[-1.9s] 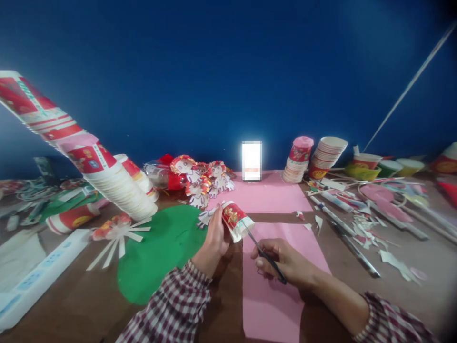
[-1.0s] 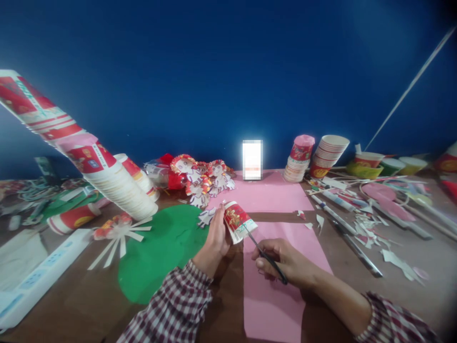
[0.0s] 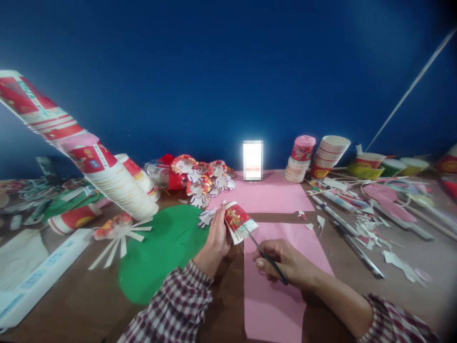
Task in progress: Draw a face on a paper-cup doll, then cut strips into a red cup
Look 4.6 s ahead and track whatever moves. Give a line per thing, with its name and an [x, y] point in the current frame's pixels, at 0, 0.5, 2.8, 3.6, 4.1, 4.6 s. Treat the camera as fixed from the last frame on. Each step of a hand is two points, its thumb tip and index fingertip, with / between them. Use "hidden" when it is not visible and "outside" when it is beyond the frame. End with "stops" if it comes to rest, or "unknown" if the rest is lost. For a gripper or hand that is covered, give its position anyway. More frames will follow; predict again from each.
red and white paper cup: [240, 222] [240, 222] hidden [249, 228] [251, 230] [237, 220]

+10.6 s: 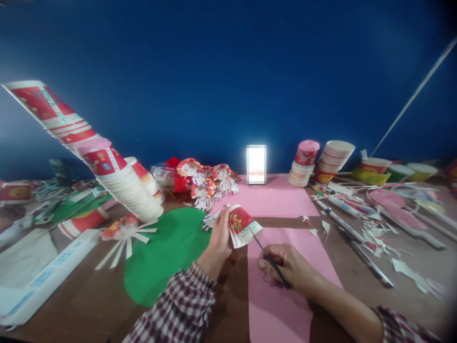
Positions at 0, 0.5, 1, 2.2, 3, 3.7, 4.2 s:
red and white paper cup: [243, 226] [248, 229] [248, 229] [252, 233] [254, 233] [254, 234] [240, 224]
left hand: [230, 207]/[235, 214] [234, 208]/[240, 215] [233, 208]/[240, 214] [239, 211]/[244, 214] [242, 211]/[245, 216] [241, 212]/[245, 219] [227, 206]/[232, 211]
right hand: [256, 266]/[264, 268] [257, 261]/[264, 267] [255, 264]/[265, 266] [257, 261]/[262, 264] [256, 258]/[265, 264] [259, 256]/[270, 266] [258, 267]/[259, 273]

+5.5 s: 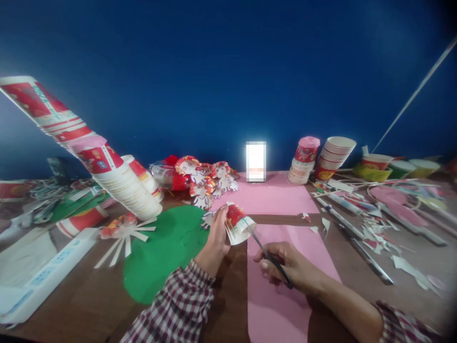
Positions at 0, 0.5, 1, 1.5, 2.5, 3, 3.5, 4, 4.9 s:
right hand: [259, 261]/[259, 265] [258, 264]/[259, 267] [258, 262]/[259, 267] [258, 262]/[259, 267] [259, 263]/[261, 268] [259, 264]/[261, 268] [258, 264]/[262, 268] [258, 268]/[266, 272] [256, 263]/[264, 268]

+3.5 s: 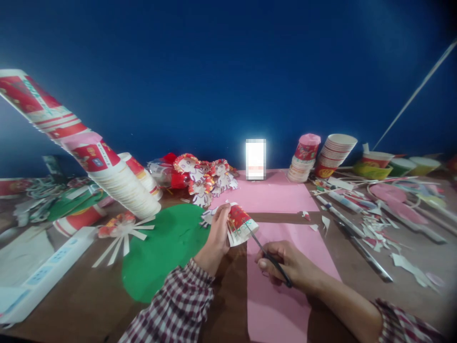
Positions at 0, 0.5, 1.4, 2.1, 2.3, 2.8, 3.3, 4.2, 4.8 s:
red and white paper cup: [241, 224] [241, 224] [242, 225] [243, 226] [243, 226] [246, 227] [247, 228] [250, 230] [250, 230]
left hand: [232, 205]/[232, 210] [230, 203]/[232, 208] [231, 203]/[233, 209] [232, 203]/[235, 208] [232, 204]/[234, 208] [236, 207]/[237, 208] [236, 207]/[238, 209] [241, 209]/[241, 215] [241, 210]/[241, 216]
right hand: [258, 263]/[262, 267] [258, 267]/[266, 271] [255, 262]/[264, 266] [254, 257]/[266, 266] [254, 258]/[264, 266] [254, 260]/[262, 264] [254, 256]/[261, 264] [256, 251]/[263, 263] [257, 251]/[262, 264]

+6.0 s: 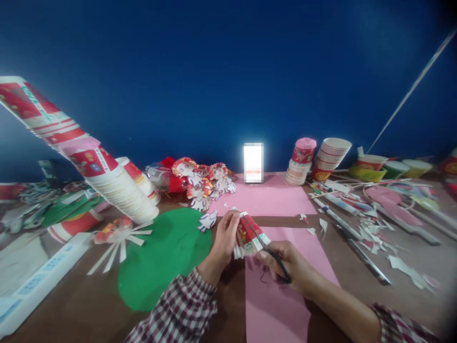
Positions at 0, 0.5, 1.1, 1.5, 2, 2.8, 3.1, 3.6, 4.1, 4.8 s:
red and white paper cup: [249, 234] [245, 230] [240, 226] [238, 221] [237, 219] [237, 219] [234, 217] [233, 219] [227, 223] [219, 226]
black-handled scissors: [268, 251] [268, 279] [275, 239] [275, 240] [272, 236] [271, 235] [269, 244] [261, 274] [271, 248] [270, 247]
right hand: [256, 255]/[263, 267] [260, 305]/[258, 273] [266, 244]/[281, 244] [266, 246]/[279, 243] [263, 245]/[279, 242] [269, 237]/[273, 238] [263, 264]/[261, 241] [261, 301]/[255, 272] [270, 267]/[260, 249] [271, 263]/[261, 250]

